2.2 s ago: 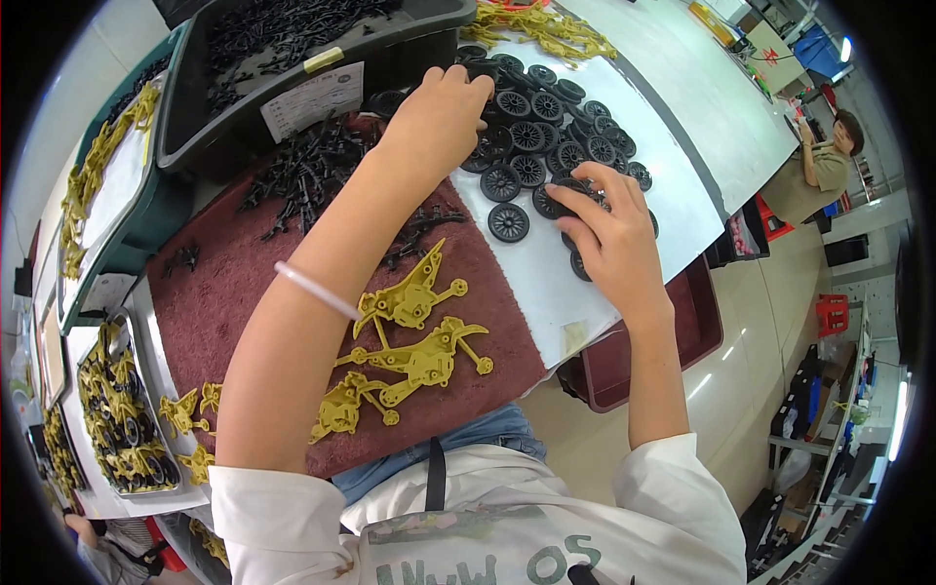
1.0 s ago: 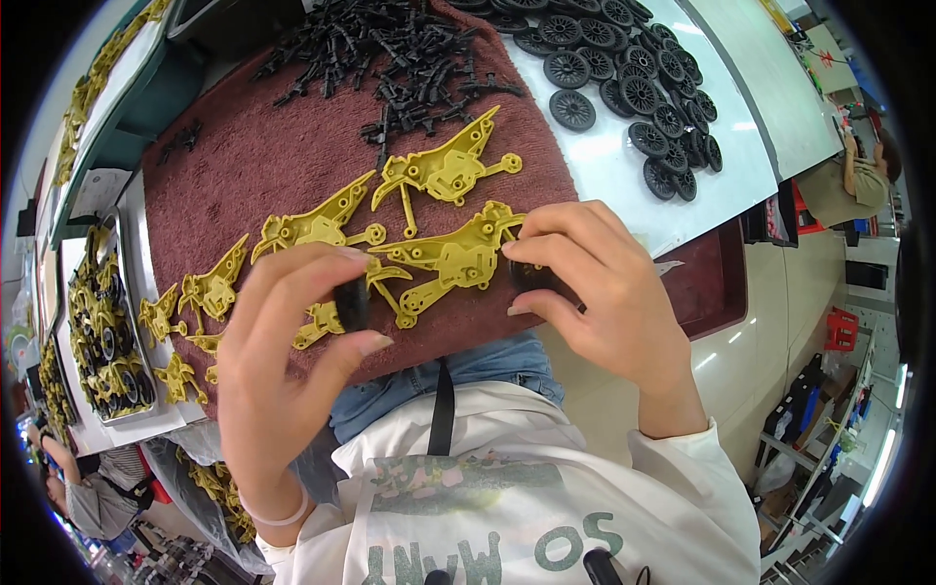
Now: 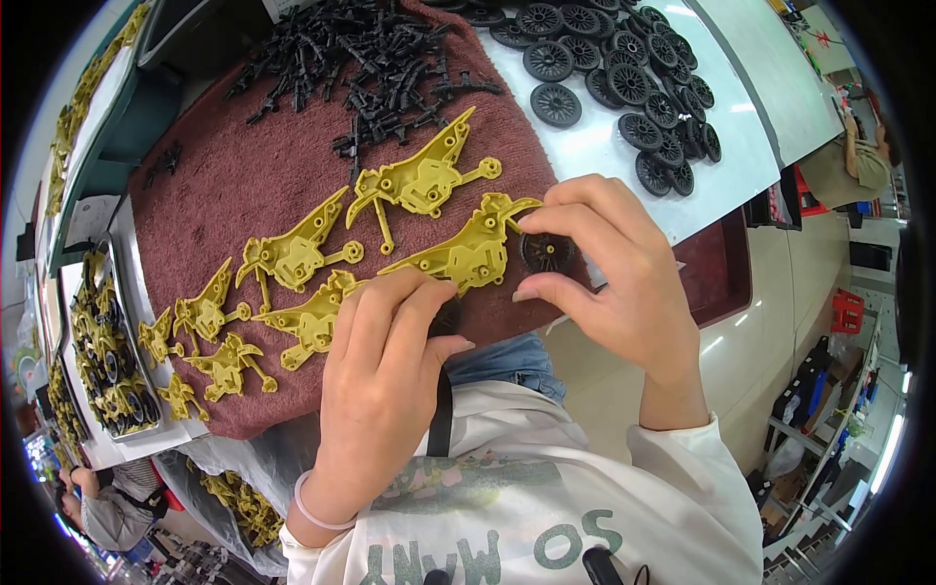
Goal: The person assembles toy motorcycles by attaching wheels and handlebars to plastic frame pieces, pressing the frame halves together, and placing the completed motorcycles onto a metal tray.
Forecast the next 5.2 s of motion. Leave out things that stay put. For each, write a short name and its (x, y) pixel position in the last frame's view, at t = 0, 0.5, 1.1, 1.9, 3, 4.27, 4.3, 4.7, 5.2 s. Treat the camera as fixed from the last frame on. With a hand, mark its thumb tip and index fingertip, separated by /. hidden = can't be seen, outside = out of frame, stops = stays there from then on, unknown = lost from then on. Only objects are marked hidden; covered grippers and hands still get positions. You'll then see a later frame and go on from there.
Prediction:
black spoked toy wheel: (439, 313) (427, 303) (411, 288) stops
black spoked toy wheel: hidden hidden (684, 114) (372, 323) stops
black spoked toy wheel: hidden hidden (546, 49) (312, 365) (268, 379) (285, 363) stops
left hand: (447, 341)/(439, 289) (470, 231)/(474, 175) (555, 65)/(564, 32) (338, 388)/(335, 358) (297, 385)/(259, 353) (210, 372)/(208, 351) (202, 356)/(201, 335) (506, 15)/outside (500, 10)/outside
right hand: (531, 288)/(542, 231) (648, 128)/(652, 75) (675, 132)/(673, 92) (401, 355)/(358, 316) (412, 350)/(376, 308) (638, 140)/(632, 96) (638, 136)/(634, 96) (615, 94)/(608, 59) (622, 107)/(619, 83)

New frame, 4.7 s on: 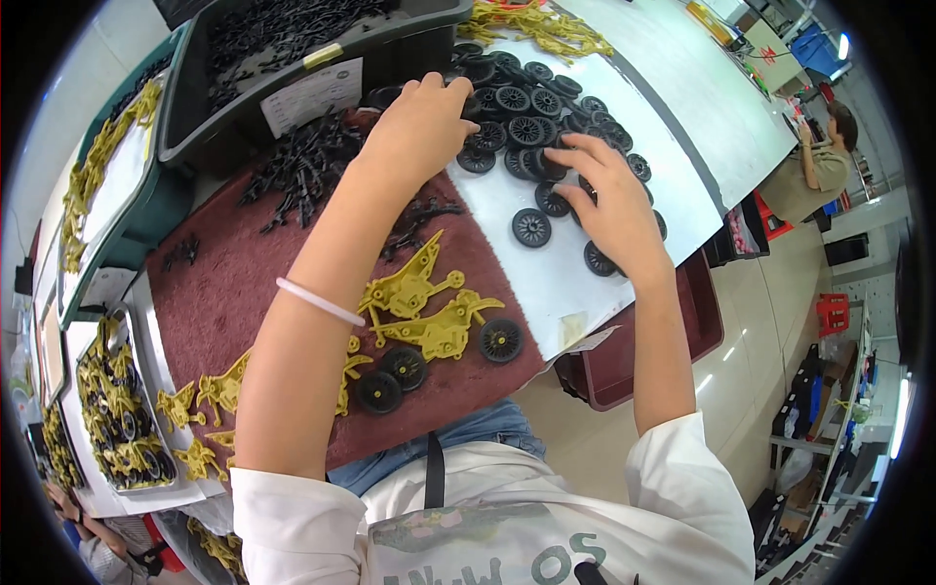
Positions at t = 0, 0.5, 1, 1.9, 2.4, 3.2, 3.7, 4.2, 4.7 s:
black spoked toy wheel: hidden (566, 174) (578, 174) (312, 419) (291, 439) (289, 449) stops
black spoked toy wheel: hidden (470, 104) (182, 445) (230, 465) stops
left hand: (471, 124)/(465, 90) (465, 126)/(471, 81) (207, 457)/(170, 421) (253, 473)/(225, 445) (265, 475)/(239, 444) (227, 482)/(206, 469) (220, 469)/(205, 459) (210, 293)/(208, 269) (529, 113)/(555, 91)
right hand: (564, 186)/(557, 156) (570, 197)/(567, 176) (589, 182)/(569, 149) (358, 421)/(306, 399) (344, 450)/(295, 433) (332, 462)/(293, 444) (383, 400)/(345, 359) (588, 170)/(599, 138) (573, 202)/(560, 171)

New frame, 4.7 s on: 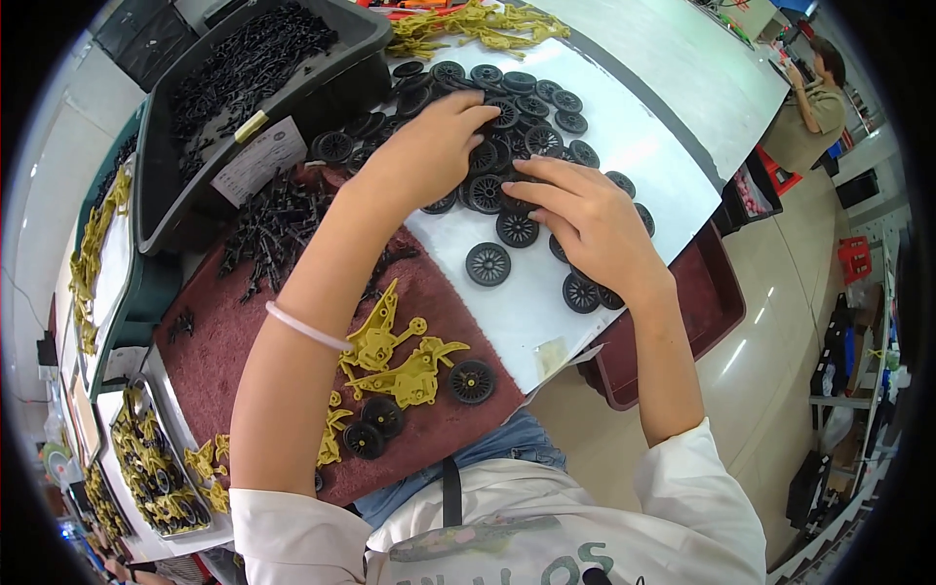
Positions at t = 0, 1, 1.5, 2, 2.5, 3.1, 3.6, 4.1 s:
black spoked toy wheel: hidden (526, 254) (452, 355) (239, 515) (252, 511) (262, 514) (252, 512) (252, 512)
black spoked toy wheel: hidden (165, 455) (213, 531) (233, 542) (244, 547) (248, 516) (238, 515) hidden
yellow motorcycle frame half with axle pins: (219, 493) (219, 493) (219, 493) (219, 493) (219, 493) (240, 498) (246, 489) (222, 507)
left hand: (477, 129)/(500, 98) (180, 469)/(146, 426) (226, 540)/(200, 520) (247, 545)/(217, 536) (258, 548)/(225, 539) (260, 523)/(231, 511) (251, 519)/(235, 509) (187, 463)/(179, 449)
right hand: (540, 216)/(517, 186) (549, 262)/(512, 237) (495, 370)/(452, 295) (266, 524)/(229, 510) (276, 511)/(248, 505) (286, 507)/(256, 511) (286, 503)/(256, 503) (403, 283)/(371, 253)

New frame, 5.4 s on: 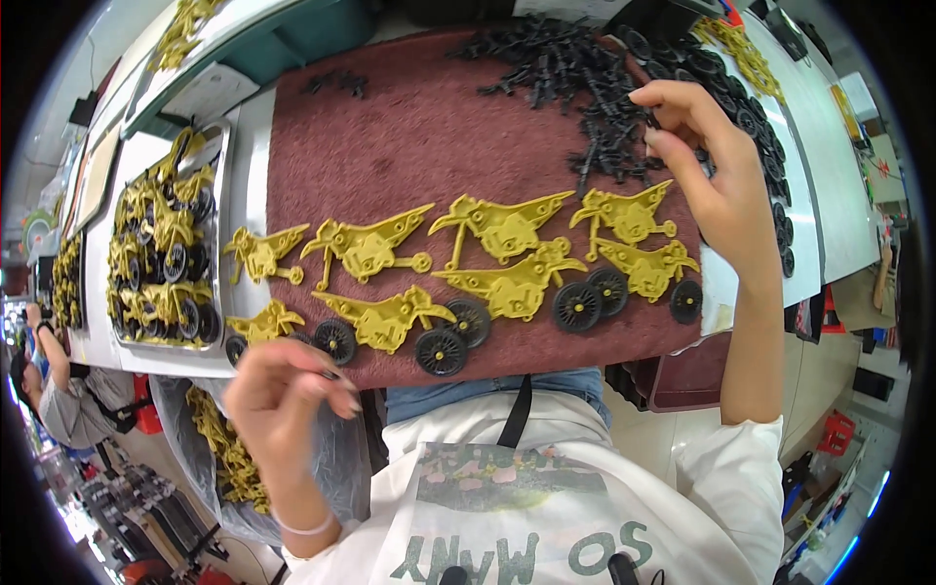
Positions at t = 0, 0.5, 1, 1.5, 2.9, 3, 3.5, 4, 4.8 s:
yellow motorcycle frame half with axle pins: (385, 319) (385, 319) (385, 319) (385, 319) (384, 317) (388, 313) (394, 308) (396, 309) (404, 309)
black toy handlebar: (651, 124) (564, 259) (559, 282) (400, 270) (398, 265) (398, 265) (410, 269) (404, 238) (417, 269)
small black toy kickstand: (336, 380) (375, 377) (403, 348) (410, 345) (396, 354) stops
left hand: (319, 368)/(308, 357) (371, 377)/(360, 386) (406, 354)/(389, 375) (403, 355)/(394, 370) (378, 362)/(364, 336) (382, 366)/(373, 338) (383, 355)/(380, 322) (378, 349)/(370, 311) (387, 333)/(387, 307)
right hand: (658, 137)/(646, 109) (577, 275)/(547, 252) (561, 303)/(543, 276) (418, 285)/(405, 251) (362, 240)/(356, 208) (378, 243)/(383, 219) (443, 255)/(423, 249) (426, 237)/(392, 227) (434, 269)/(420, 248)

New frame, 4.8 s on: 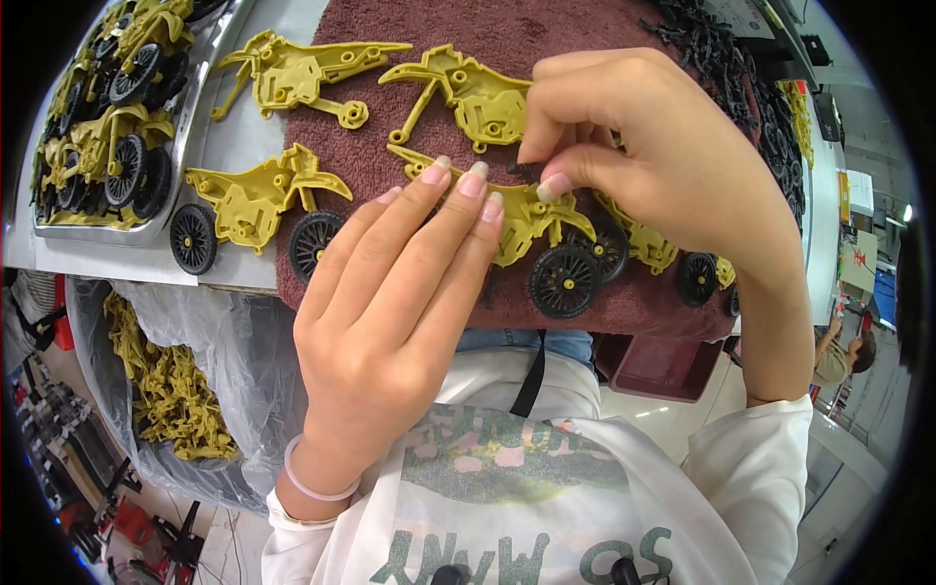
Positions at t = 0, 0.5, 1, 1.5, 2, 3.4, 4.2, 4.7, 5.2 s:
black spoked toy wheel: (383, 236) (383, 236) (383, 236) (383, 236) (383, 236) hidden hidden hidden (437, 368)
yellow motorcycle frame half with axle pins: (512, 219) (508, 220) (511, 218) (501, 217) (486, 190) (488, 250) (484, 277) (566, 354) (627, 364)
yellow motorcycle frame half with sockets: (484, 102) (484, 102) (444, 93) (611, 95) (537, 229) (491, 222) (484, 255) (549, 321) (606, 332)
black toy handlebar: (526, 171) (527, 160) (551, 163) (614, 171) (614, 171) (614, 171) (616, 227) (793, 387) (832, 361)
left hand: (462, 248)/(479, 210) (460, 244)/(474, 211) (451, 252)/(470, 210) (448, 283)/(468, 220) (455, 285)/(447, 164) (444, 251)/(476, 179) (445, 299)/(462, 228) (527, 397)/(452, 271) (605, 405)/(499, 261)
right hand: (554, 180)/(553, 147) (574, 169)/(566, 141) (475, 85)/(473, 28) (667, 106)/(667, 31) (606, 268)/(609, 202) (512, 253)/(550, 196) (511, 325)/(573, 234) (567, 437)/(620, 304) (640, 390)/(676, 280)

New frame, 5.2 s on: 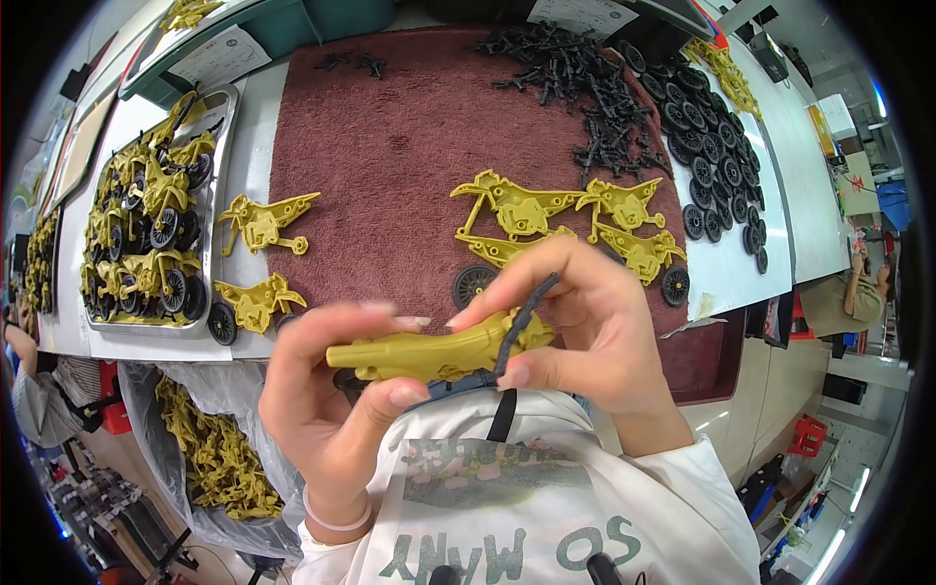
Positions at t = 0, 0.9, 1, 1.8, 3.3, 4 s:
black spoked toy wheel: hidden (509, 415) (516, 419) (428, 361) (166, 224) (166, 224)
black spoked toy wheel: (354, 383) hidden hidden (366, 408) hidden hidden
black spoked toy wheel: (288, 325) (288, 325) (288, 325) (288, 325) (288, 325) (365, 328)
yellow motorcycle frame half with axle pins: (436, 361) (507, 388) (507, 389) (454, 386) (157, 191) (157, 191)
yellow motorcycle frame half with sockets: (436, 345) (512, 371) (515, 372) (456, 373) (160, 185) (160, 185)
yellow motorcycle frame half with axle pins: (257, 301) (257, 301) (257, 301) (257, 301) (257, 301) (331, 286)
left hand: (427, 389)/(360, 316) (436, 386)/(421, 374) (435, 386)/(423, 376) (433, 414)/(415, 350) (256, 325)/(240, 266) (330, 328)/(336, 256)
right hand: (489, 384)/(494, 297) (468, 412)/(454, 360) (469, 404)/(457, 360) (445, 441)/(416, 293) (522, 341)/(506, 311) (536, 355)/(520, 332)

